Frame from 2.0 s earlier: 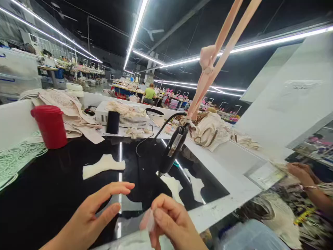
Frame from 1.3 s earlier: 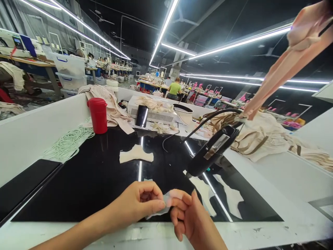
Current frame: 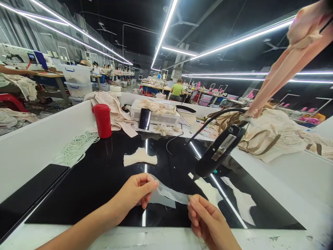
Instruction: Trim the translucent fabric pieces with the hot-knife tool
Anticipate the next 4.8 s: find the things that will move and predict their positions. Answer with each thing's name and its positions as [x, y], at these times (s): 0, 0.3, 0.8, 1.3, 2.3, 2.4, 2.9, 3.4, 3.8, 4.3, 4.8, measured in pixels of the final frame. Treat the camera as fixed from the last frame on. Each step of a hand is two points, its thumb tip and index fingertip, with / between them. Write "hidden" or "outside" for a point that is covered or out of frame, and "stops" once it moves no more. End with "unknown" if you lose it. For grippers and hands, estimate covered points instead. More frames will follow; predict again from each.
translucent fabric piece: [171, 193] [169, 194] [170, 190] [172, 188] [166, 198] [165, 204] [171, 201] [162, 212] [162, 196] [153, 196] [153, 196]
left hand: [161, 180]/[150, 190] [160, 179]/[149, 190] [160, 181]/[154, 185] [158, 184]/[152, 185] [161, 194]/[157, 194] [162, 203]/[160, 201] [172, 206]/[169, 196] [170, 206]/[167, 209] [159, 192]/[159, 197] [147, 192]/[145, 197] [146, 194]/[144, 199]
right hand: [190, 195]/[193, 215] [187, 199]/[193, 220] [190, 201]/[189, 208] [190, 198]/[190, 204] [189, 212]/[188, 198] [180, 218]/[181, 193] [175, 196]/[174, 202] [184, 196]/[175, 192] [167, 191]/[165, 197] [161, 193]/[156, 191] [160, 191]/[156, 192]

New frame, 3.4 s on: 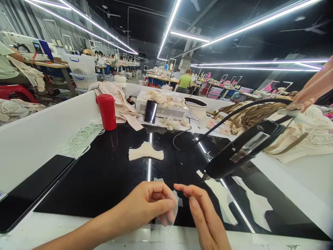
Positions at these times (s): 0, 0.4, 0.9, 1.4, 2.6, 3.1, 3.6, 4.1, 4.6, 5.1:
translucent fabric piece: [169, 210] [168, 191] [158, 188] [158, 189] [159, 182] [159, 182] [172, 192] stops
black hot-knife tool: [243, 149] [243, 149] [243, 149] [243, 149] [243, 149] [243, 149] [243, 149] [237, 150] [219, 153] [219, 154]
left hand: [178, 206]/[174, 209] [166, 190]/[165, 194] [152, 187]/[150, 192] [152, 189]/[150, 194] [153, 199]/[160, 197] [157, 193]/[161, 193] [171, 211]/[164, 208] [173, 214]/[167, 203] stops
right hand: [193, 196]/[183, 191] [174, 189]/[172, 194] [167, 189]/[162, 187] [166, 188]/[161, 188] [168, 188]/[161, 188] [167, 187]/[162, 187] [228, 173]/[259, 154] [212, 158]/[218, 142] [195, 162]/[203, 149] [195, 159]/[203, 149]

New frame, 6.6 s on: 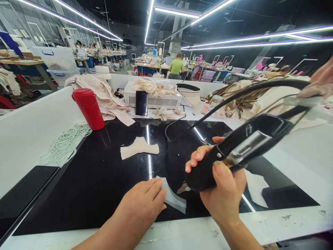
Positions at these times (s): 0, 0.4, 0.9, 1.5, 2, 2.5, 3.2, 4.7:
black hot-knife tool: [239, 151] [282, 184] [274, 185] [270, 186] [270, 186] [272, 183] [275, 187] [198, 163]
left hand: [167, 202]/[165, 191] [168, 199]/[171, 199] [178, 202]/[177, 208] [180, 200]/[175, 210] [177, 202]/[170, 214] [175, 204]/[169, 216] [176, 205]/[175, 214] [136, 202]/[137, 204]
right hand: [212, 158]/[215, 142] [238, 191]/[235, 163] [234, 194]/[233, 167] [236, 194]/[232, 164] [235, 192]/[234, 166] [236, 188]/[238, 163] [237, 191]/[238, 165] [170, 175]/[178, 150]

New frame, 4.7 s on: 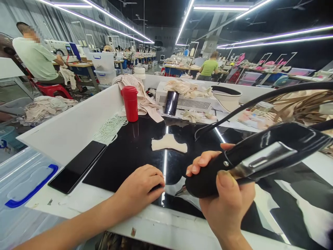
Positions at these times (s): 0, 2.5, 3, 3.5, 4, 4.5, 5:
black hot-knife tool: [255, 158] [270, 186] [223, 149] [223, 150] [216, 146] [218, 149] [217, 151]
left hand: [162, 189]/[163, 190] [158, 186]/[160, 188] [160, 188]/[161, 189] [154, 190]/[162, 187] stops
right hand: [217, 165]/[223, 147] [253, 176]/[258, 156] [192, 156]/[202, 141] [192, 157]/[201, 142] [187, 153]/[196, 140] [187, 157]/[194, 141] [186, 161]/[194, 145]

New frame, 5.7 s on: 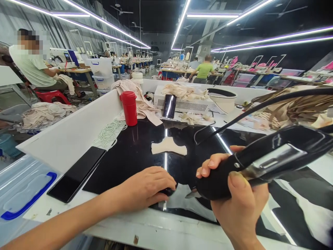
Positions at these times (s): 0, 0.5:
black hot-knife tool: [263, 161] [256, 156]
left hand: [169, 200]/[177, 195] [174, 209]/[187, 190]
right hand: [229, 167]/[234, 150] [219, 162]/[226, 147]

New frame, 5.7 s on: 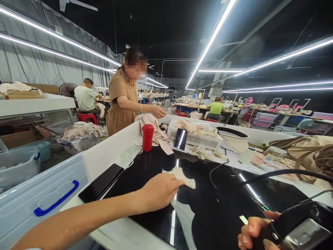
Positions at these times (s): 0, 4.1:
left hand: [177, 188]/[185, 185] [178, 208]/[183, 206]

